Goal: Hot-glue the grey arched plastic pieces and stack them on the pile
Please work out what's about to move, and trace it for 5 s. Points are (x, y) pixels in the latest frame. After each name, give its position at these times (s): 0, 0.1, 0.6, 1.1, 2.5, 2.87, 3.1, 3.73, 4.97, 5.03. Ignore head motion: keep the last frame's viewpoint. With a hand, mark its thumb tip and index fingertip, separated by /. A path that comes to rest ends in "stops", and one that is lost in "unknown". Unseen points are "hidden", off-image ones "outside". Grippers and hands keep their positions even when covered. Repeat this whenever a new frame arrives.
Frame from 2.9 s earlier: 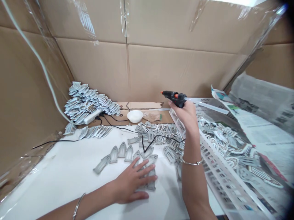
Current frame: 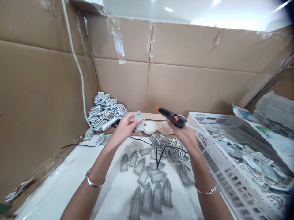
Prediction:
black hot glue gun: (173, 117) (171, 119) (158, 127) (158, 128) (167, 121) (161, 125) (161, 125) (161, 126) (171, 130) (172, 130)
grey arched plastic piece: (139, 122) (138, 120) (137, 118) (138, 119) (139, 124) (141, 125) (141, 125) (140, 125) (136, 126) (131, 124)
left hand: (144, 119)/(140, 119) (143, 119)/(139, 118) (143, 123)/(140, 117) (144, 124)/(142, 118) (142, 121)/(139, 124) (143, 122)/(139, 125) (144, 122)/(140, 125) (143, 123)/(141, 125) (137, 124)/(135, 119) (133, 123)/(130, 118)
right hand: (168, 120)/(170, 123) (165, 121)/(167, 124) (160, 130)/(157, 129) (162, 129)/(160, 132) (163, 123)/(164, 124) (160, 128)/(161, 131) (160, 129)/(161, 131) (163, 129)/(162, 132) unknown

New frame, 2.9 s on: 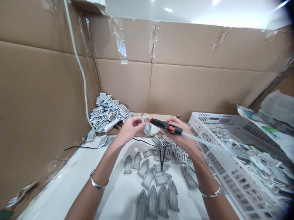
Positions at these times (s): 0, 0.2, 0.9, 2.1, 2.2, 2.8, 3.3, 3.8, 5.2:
black hot glue gun: (166, 126) (165, 126) (165, 127) (175, 131) (175, 131) (174, 129) (177, 131) (170, 122) (173, 121)
grey arched plastic piece: (147, 126) (146, 127) (146, 127) (141, 128) (135, 125) (106, 140) hidden hidden hidden
grey arched plastic piece: (128, 164) (128, 164) (128, 164) (128, 164) (128, 164) (128, 164) (129, 163) (137, 131) (147, 117)
left hand: (148, 124)/(144, 127) (148, 123)/(144, 127) (148, 124)/(146, 127) (141, 125)/(139, 120) (137, 124)/(133, 119) (113, 139)/(111, 140) (132, 166)/(124, 167) (142, 136)/(134, 134) (152, 120)/(147, 113)

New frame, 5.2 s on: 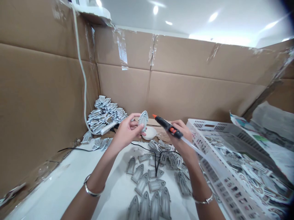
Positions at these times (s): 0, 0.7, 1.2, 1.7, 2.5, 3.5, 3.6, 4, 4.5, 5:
black hot glue gun: (168, 126) (170, 135) (170, 131) (164, 131) (162, 132) (170, 135) (170, 135) (172, 134) (158, 131) (157, 132)
grey arched plastic piece: (143, 122) (148, 126) (144, 128) (145, 129) (144, 129) (101, 143) hidden hidden hidden hidden
grey arched plastic piece: (131, 165) (131, 165) (131, 165) (131, 165) (131, 165) (131, 165) (131, 165) (132, 164) (132, 142) (140, 127)
left hand: (147, 124)/(143, 117) (147, 125)/(144, 127) (147, 125)/(146, 127) (148, 126)/(147, 127) (148, 126)/(145, 129) (108, 139)/(106, 139) (113, 146)/(110, 149) (134, 167)/(131, 163) (137, 144)/(130, 147) (146, 131)/(141, 128)
right hand: (168, 129)/(168, 133) (172, 139)/(175, 140) (170, 133)/(173, 134) (163, 134)/(163, 135) (165, 132)/(166, 136) (169, 140)/(172, 139) unknown

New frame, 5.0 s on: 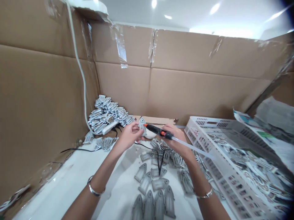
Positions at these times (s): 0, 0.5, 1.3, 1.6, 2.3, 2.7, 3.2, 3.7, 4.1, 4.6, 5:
black hot glue gun: (159, 131) (159, 132) (168, 134) (167, 132) (165, 127) (160, 132) (160, 132) (166, 127) (172, 135) stops
grey arched plastic piece: (142, 126) (142, 127) (143, 128) (143, 128) (141, 129) (142, 131) (143, 132) (140, 130) (119, 128) (107, 139) hidden
left hand: (148, 130)/(142, 127) (147, 130)/(144, 127) (147, 131)/(143, 128) (147, 131)/(141, 130) (143, 126)/(139, 130) (143, 127)/(139, 131) (144, 128)/(140, 131) (143, 127)/(139, 131) (121, 126)/(119, 124) (116, 135)/(114, 134) (145, 176)/(142, 166)
right hand: (162, 135)/(163, 137) (164, 135)/(162, 137) (168, 137)/(171, 136) unknown

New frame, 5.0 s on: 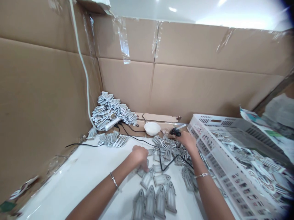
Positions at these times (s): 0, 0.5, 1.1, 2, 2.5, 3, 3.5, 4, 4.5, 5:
black hot glue gun: (175, 132) (173, 126) (163, 127) (162, 129) (163, 128) (169, 125) (167, 128) (165, 130) (172, 122) (177, 131)
grey arched plastic piece: (142, 169) (142, 155) (142, 125) (144, 124) (144, 124) (145, 123) (143, 120) (144, 121) (142, 121) (146, 131)
left hand: (147, 172)/(144, 162) (144, 156)/(143, 152) (148, 127)/(144, 122) (148, 127)/(146, 122) (149, 126)/(146, 121) (149, 126)/(145, 121) (148, 124)/(144, 120) (148, 125)/(145, 121) (147, 125)/(141, 121) (148, 128)/(144, 128)
right hand: (177, 136)/(179, 136) (173, 127)/(175, 129) (165, 131)/(165, 132) (165, 132)/(167, 135) (166, 132)/(166, 134) (169, 129)/(171, 132) (168, 131)/(168, 132) (169, 131)/(168, 134) (172, 126)/(173, 130) (179, 135)/(181, 135)

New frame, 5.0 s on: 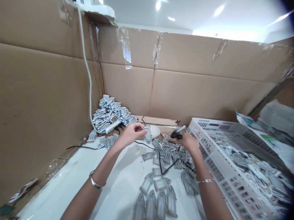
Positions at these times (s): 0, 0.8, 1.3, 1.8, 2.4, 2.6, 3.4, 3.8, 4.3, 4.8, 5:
black hot glue gun: (176, 134) (165, 132) (164, 133) (172, 132) (174, 133) (175, 133) (178, 131) (171, 125) (166, 130) (168, 128) (172, 129)
grey arched plastic piece: (147, 134) (147, 132) (146, 132) (144, 131) (107, 135) (108, 138) hidden hidden hidden hidden hidden
grey arched plastic piece: (148, 156) (148, 156) (148, 156) (148, 156) (148, 156) (148, 156) (149, 158) (152, 127) (149, 124) stops
left hand: (148, 131)/(145, 131) (147, 129)/(147, 128) (147, 129)/(147, 129) (145, 128)/(144, 124) (114, 135)/(112, 131) (116, 135)/(114, 133) (149, 162)/(145, 160) (156, 131)/(151, 128) (155, 127)/(150, 121) (153, 129)/(149, 123) (153, 130)/(147, 126)
right hand: (178, 139)/(180, 138) (164, 135)/(165, 137) (167, 135)/(168, 139) (173, 137)/(175, 136) (175, 138)/(178, 137) (176, 138)/(179, 137) (181, 135)/(181, 134) (171, 128)/(170, 128) (168, 133)/(167, 133) (168, 130)/(169, 133) (172, 131)/(174, 133)

